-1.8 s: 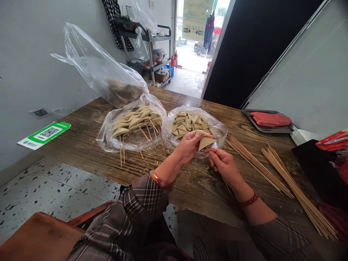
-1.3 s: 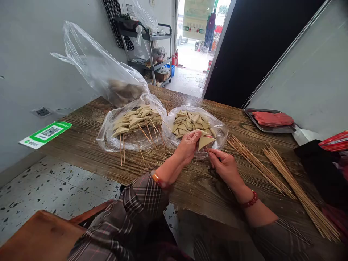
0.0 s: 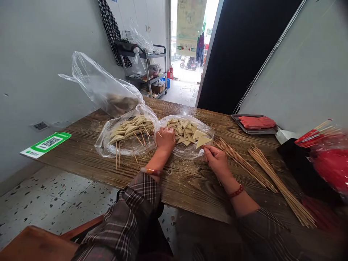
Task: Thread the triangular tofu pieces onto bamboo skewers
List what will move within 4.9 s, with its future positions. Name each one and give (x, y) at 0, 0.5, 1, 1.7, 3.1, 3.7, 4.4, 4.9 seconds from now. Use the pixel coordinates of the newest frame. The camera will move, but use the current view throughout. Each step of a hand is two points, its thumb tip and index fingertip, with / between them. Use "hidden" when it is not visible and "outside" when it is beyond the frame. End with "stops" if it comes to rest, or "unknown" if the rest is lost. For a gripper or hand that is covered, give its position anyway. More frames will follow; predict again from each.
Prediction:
triangular tofu piece: (202, 141) (203, 140) (201, 141) (197, 146) (202, 152) stops
triangular tofu piece: hidden hidden hidden (191, 139) (195, 145) stops
left hand: (173, 134)/(174, 132) (174, 133)/(173, 133) (177, 137)/(176, 135) (186, 133)/(186, 130) (184, 133)/(185, 130) (185, 134)/(185, 132) (190, 135)/(188, 135) (188, 131)/(188, 132)
right hand: (204, 147)/(199, 147) (204, 148)/(200, 148) (203, 149)/(199, 149) (200, 155)/(197, 155) (204, 159)/(201, 159) stops

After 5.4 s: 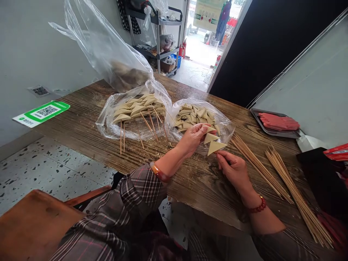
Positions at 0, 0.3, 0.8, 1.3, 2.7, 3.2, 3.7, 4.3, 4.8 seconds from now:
bamboo skewer: (219, 156) (219, 156) (219, 157) (217, 154) (162, 117) (148, 117) (146, 120) hidden hidden
triangular tofu piece: (215, 146) (215, 147) (215, 146) (214, 144) (150, 107) (138, 103) (139, 108) hidden hidden
triangular tofu piece: (210, 138) (210, 138) (210, 138) (210, 136) (144, 105) (135, 101) hidden hidden hidden
triangular tofu piece: (209, 129) (209, 130) (211, 130) (209, 129) (136, 102) (130, 99) hidden hidden hidden
right hand: (217, 156)/(213, 154) (218, 155)/(213, 154) (216, 154)/(213, 156) (214, 150)/(212, 155) (166, 117)/(164, 119) (148, 108)/(149, 116) (170, 101)/(171, 102) (234, 142)/(234, 143) (236, 141)/(235, 142)

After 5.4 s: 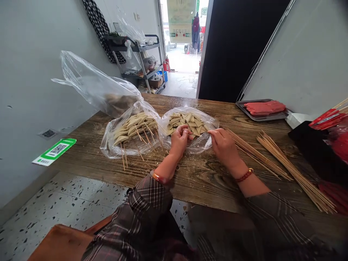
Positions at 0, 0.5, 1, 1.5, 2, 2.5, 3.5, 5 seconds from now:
clear plastic bag of loose tofu triangles: (189, 127) (191, 128) (189, 127) (192, 132) (193, 132) (194, 132) (201, 130) (199, 130)
left hand: (187, 130)/(188, 127) (188, 114)/(188, 102) (185, 103)/(186, 103) (207, 102)/(206, 106) (197, 114)/(199, 102) (187, 155)/(187, 139) (189, 146)/(186, 130) (189, 146)/(193, 141)
right hand: (212, 136)/(207, 133) (217, 132)/(217, 124) (217, 131)/(219, 122) (220, 132)/(218, 127) (231, 129)/(227, 130) (214, 136)/(215, 126) (217, 136)/(224, 126) (217, 136)/(213, 135)

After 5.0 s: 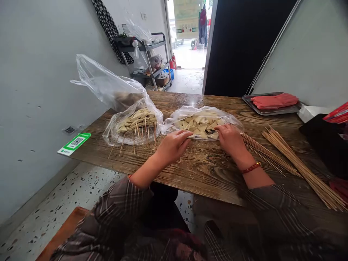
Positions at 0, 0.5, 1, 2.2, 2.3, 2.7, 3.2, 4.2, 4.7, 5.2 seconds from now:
bamboo skewer: hidden hidden hidden hidden hidden hidden hidden (215, 121) (219, 152) (223, 156)
triangular tofu piece: hidden hidden hidden hidden hidden hidden hidden (194, 128) (198, 133) (205, 137)
left hand: (188, 139)/(193, 134) (191, 99)/(192, 99) (188, 108)/(188, 109) (185, 137)/(184, 123) (189, 138)/(188, 125) (194, 149)/(193, 144) (195, 133)/(194, 130) (196, 130)/(196, 123) (200, 136)/(203, 130) (208, 141)/(208, 128)
right hand: (219, 131)/(214, 129) (225, 126)/(221, 127) (227, 126)/(224, 128) (211, 132)/(209, 127) (208, 135)/(206, 127) (208, 144)/(208, 144) (218, 127)/(214, 126) (214, 124)/(207, 118) (212, 138)/(208, 139) (208, 137)/(208, 141)

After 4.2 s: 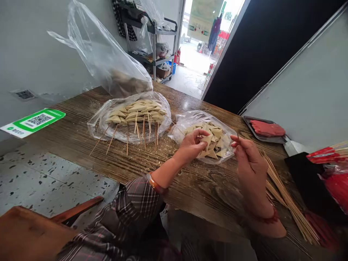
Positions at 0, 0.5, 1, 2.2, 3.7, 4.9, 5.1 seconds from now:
bamboo skewer: (239, 142) (225, 170) (231, 176) (223, 171) (224, 171) (225, 175) (226, 175)
triangular tofu piece: (206, 140) (207, 145) (214, 151) (207, 141) (209, 142) (215, 146) (215, 146)
left hand: (209, 143)/(209, 135) (209, 149)/(213, 143) (217, 156)/(217, 142) (207, 139)/(208, 137) (209, 140)/(209, 138) (218, 146)/(217, 143) (218, 146)/(217, 141)
right hand: (236, 145)/(230, 135) (221, 153)/(215, 153) (218, 153)/(215, 155) (215, 161)/(208, 152) (216, 160)/(208, 150) (216, 158)/(210, 157) (216, 158)/(210, 156)

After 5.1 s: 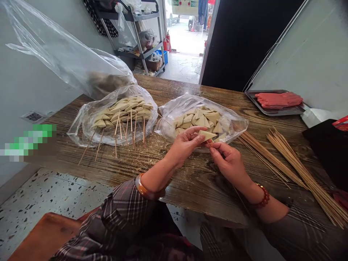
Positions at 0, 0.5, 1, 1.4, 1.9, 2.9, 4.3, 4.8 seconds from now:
bamboo skewer: (224, 167) (218, 166) (216, 163) (217, 162) (215, 158) (227, 156) (212, 157) (212, 158)
triangular tofu piece: (206, 136) (205, 137) (206, 139) (208, 140) (199, 133) (217, 132) (201, 145) (202, 146)
left hand: (208, 135)/(209, 129) (206, 132)/(212, 134) (207, 134)/(213, 138) (209, 136)/(215, 141) (200, 129)/(207, 132) (199, 139)/(197, 137) (186, 124)/(185, 120) (184, 126)/(187, 122)
right hand: (211, 149)/(205, 148) (208, 153)/(203, 152) (209, 152)/(203, 152) (210, 152)/(205, 153) (207, 152)/(202, 151) (220, 141)/(214, 140) (207, 155)/(202, 156) (207, 154)/(203, 155)

